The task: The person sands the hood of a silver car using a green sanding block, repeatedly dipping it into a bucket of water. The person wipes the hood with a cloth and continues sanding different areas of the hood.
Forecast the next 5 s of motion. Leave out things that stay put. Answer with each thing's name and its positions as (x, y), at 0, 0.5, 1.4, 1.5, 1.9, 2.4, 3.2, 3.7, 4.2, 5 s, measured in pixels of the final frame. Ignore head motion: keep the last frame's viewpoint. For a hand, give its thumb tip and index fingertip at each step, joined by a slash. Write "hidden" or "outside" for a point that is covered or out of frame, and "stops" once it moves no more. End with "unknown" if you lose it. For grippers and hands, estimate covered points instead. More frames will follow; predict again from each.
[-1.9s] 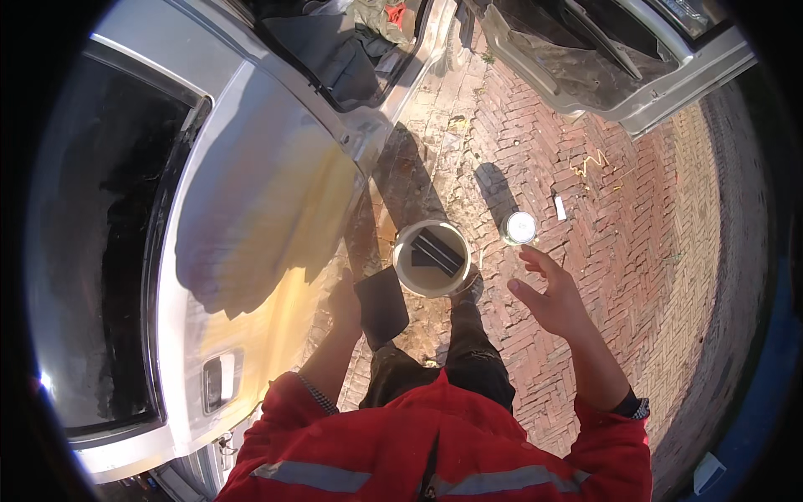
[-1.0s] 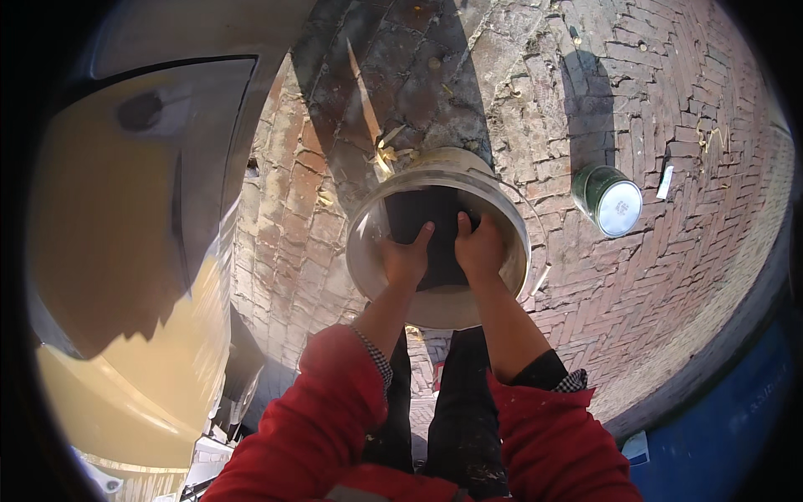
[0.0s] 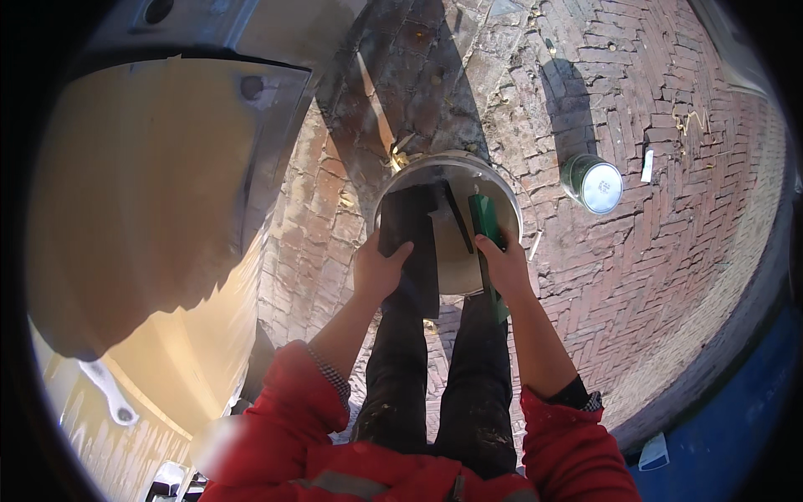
black sandpaper sheet: (412, 245) (436, 258) (442, 285) (442, 285) (442, 289) (445, 290) (474, 276) (484, 279) (470, 265) (471, 257)
green sanding block: (486, 245) (481, 242) (468, 236) (468, 236) (469, 235) hidden hidden hidden hidden hidden
left hand: (412, 246)/(394, 234) (424, 256)/(404, 241) (451, 232)/(452, 222) (451, 233)/(453, 223) (451, 235)/(455, 224) (437, 229)/(428, 207) (441, 278)/(451, 282) (458, 288)/(463, 291) (444, 278)/(452, 277) (426, 222)/(420, 218)
right hand: (477, 238)/(497, 225) (466, 243)/(476, 217) (466, 255)/(470, 228) (467, 255)/(471, 228) (468, 255)/(473, 227) (474, 244)/(476, 225) (520, 229)/(473, 221) (523, 234)/(474, 241) (503, 217)/(457, 235) (495, 230)/(477, 253)

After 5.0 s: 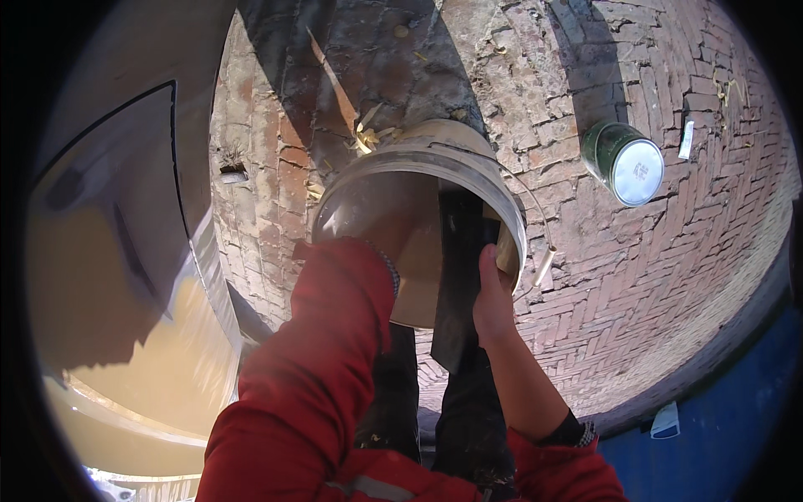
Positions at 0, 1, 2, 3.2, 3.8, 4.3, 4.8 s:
black sandpaper sheet: (458, 276) (519, 261) outside (102, 394) hidden hidden hidden
left hand: (413, 207)/(407, 202) (402, 353)/(398, 300) unknown
right hand: (489, 240)/(468, 266) (493, 256)/(500, 258) outside (111, 413)/(116, 372) unknown

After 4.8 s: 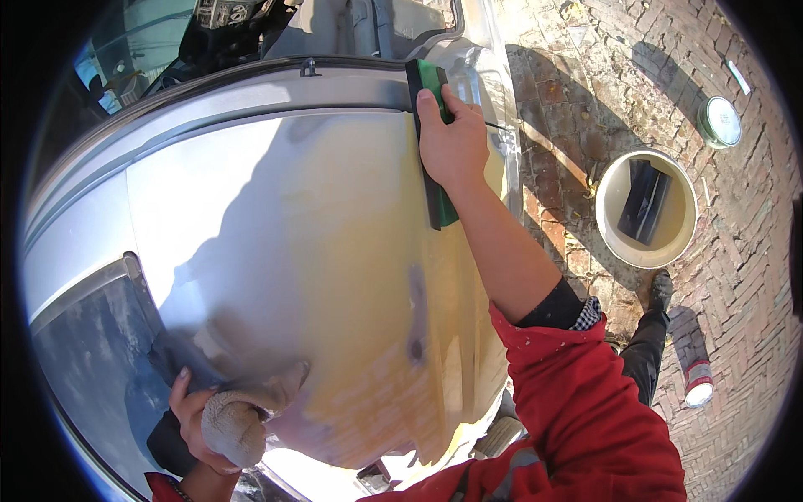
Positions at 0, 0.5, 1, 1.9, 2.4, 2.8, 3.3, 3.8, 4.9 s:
black sandpaper sheet: (418, 132) (420, 165) (422, 194) (443, 373) (440, 384) (439, 363) (440, 366) (441, 369) (422, 213)
green sanding block: (435, 132) (439, 162) (442, 190) (456, 372) (453, 384) (453, 368) (454, 371) (454, 372) (435, 184)
gray cloth: (233, 414) (227, 409) (210, 406) (190, 357) (169, 313) (156, 290) (150, 277) (157, 291) (193, 375)
left hand: (258, 428)/(229, 398) (253, 422)/(216, 394) (239, 426)/(194, 380) (193, 397)/(176, 364) (157, 357)/(147, 332) (132, 338)/(128, 307) (124, 326)/(120, 298) (136, 331)/(128, 305) (207, 416)/(193, 407)
right hand: (420, 113)/(447, 104) (427, 145)/(452, 136) (429, 181)/(452, 160) (441, 361)/(464, 328) (442, 382)/(463, 352) (442, 367)/(463, 336) (442, 371)/(463, 339) (439, 373)/(465, 344) (421, 148)/(449, 137)

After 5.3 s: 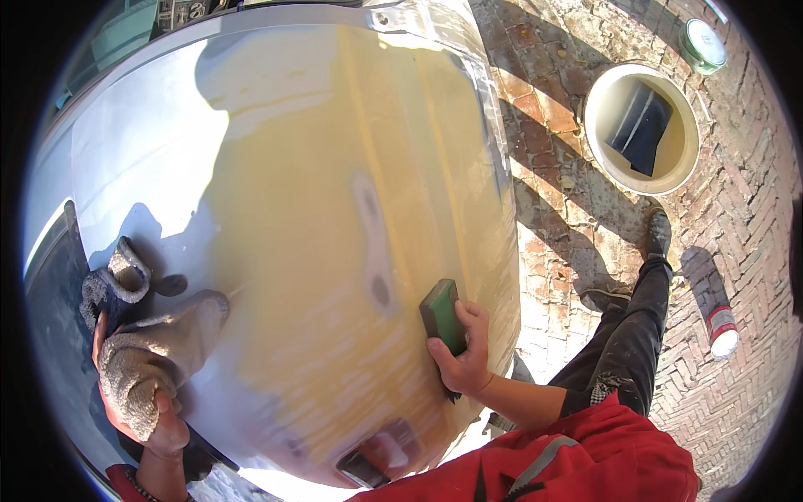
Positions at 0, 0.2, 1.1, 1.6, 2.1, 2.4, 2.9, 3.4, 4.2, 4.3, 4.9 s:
black sandpaper sheet: (430, 329) (405, 228) (363, 89) (371, 116) (371, 92) (379, 133) (373, 96) (371, 76) (405, 257) (387, 191) (346, 77)
green sanding block: (447, 329) (430, 242) (386, 87) (393, 107) (388, 77) (402, 126) (392, 86) (392, 70) (424, 254) (411, 195) (375, 96)
gray cloth: (144, 354) (146, 359) (178, 397) (187, 404) (187, 406) (183, 402) (176, 399) (179, 400) (174, 398) (173, 396) (176, 392)
left hand: (165, 396)/(150, 373) (175, 409)/(143, 356) (201, 424)/(151, 375) (211, 425)/(171, 393) (206, 415)/(172, 394) (193, 401)/(173, 389) (183, 396)/(166, 378) (184, 400)/(168, 383) (173, 399)/(159, 385) (173, 400)/(159, 386) (168, 395)/(156, 384)
right hand: (424, 324)/(452, 285) (407, 248)/(438, 212) (354, 62)/(398, 51) (366, 62)/(399, 59) (369, 56)/(399, 49) (376, 81)/(404, 70) (371, 64)/(402, 57) (368, 46)/(401, 42) (409, 260)/(434, 217) (394, 201)/(421, 163) (348, 83)/(390, 59)

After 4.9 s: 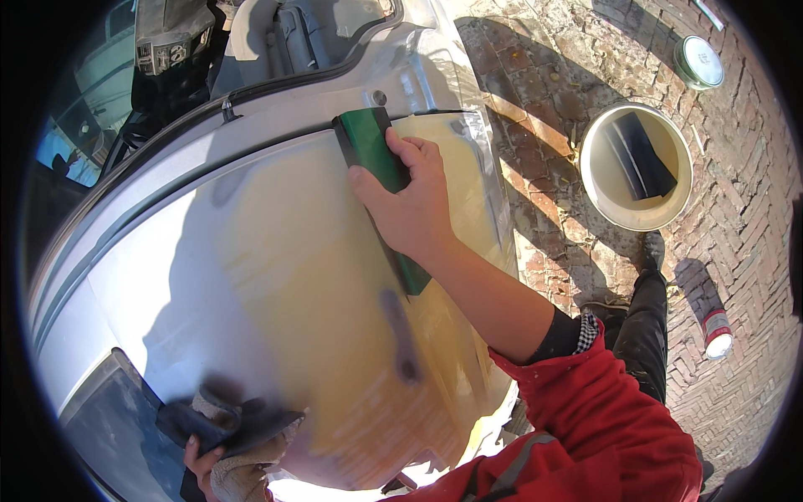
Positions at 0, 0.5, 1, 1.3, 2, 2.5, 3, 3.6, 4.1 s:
black sandpaper sheet: (350, 159) (371, 162) (362, 175) (379, 170) (377, 173) (430, 336) (423, 324) (434, 337) (432, 307)
green sanding block: (381, 178) (387, 136) (381, 155) (398, 156) (393, 149) (446, 335) (441, 326) (451, 341) (445, 294)
gray cloth: (236, 452) (238, 453) (239, 451) (238, 450) (233, 451) (223, 448) (206, 434) (199, 409) (318, 501)
left hand: (230, 456)/(216, 448) (233, 458)/(221, 449) (256, 475)/(217, 446) (255, 476)/(209, 445) (248, 472)/(210, 443) (223, 467)/(198, 436) (228, 477)/(215, 458) (208, 455)/(149, 408) outside
right hand: (355, 171)/(391, 132) (355, 131)/(394, 103) (352, 137)/(390, 113) (369, 140)/(397, 124) (372, 146)/(401, 121) (427, 337)/(447, 295) (424, 337)/(446, 292) (435, 350)/(456, 310) (427, 303)/(451, 264)

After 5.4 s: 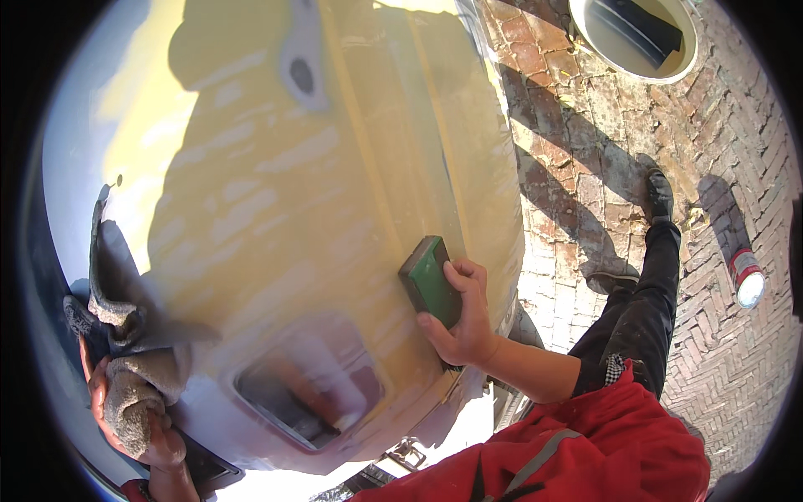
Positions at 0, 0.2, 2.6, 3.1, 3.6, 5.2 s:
black sandpaper sheet: (414, 295) (399, 252) (432, 326) (430, 295) (417, 241) (397, 168)
green sanding block: (434, 291) (424, 252) (450, 330) (449, 303) (439, 258) (416, 155)
gray cloth: (136, 376) (135, 350) hidden hidden (98, 255) (121, 314)
right hand: (415, 313)/(443, 258) (401, 266)/(431, 208) (432, 333)/(460, 292) (435, 323)/(462, 284) (425, 275)/(452, 234) (392, 136)/(429, 109)

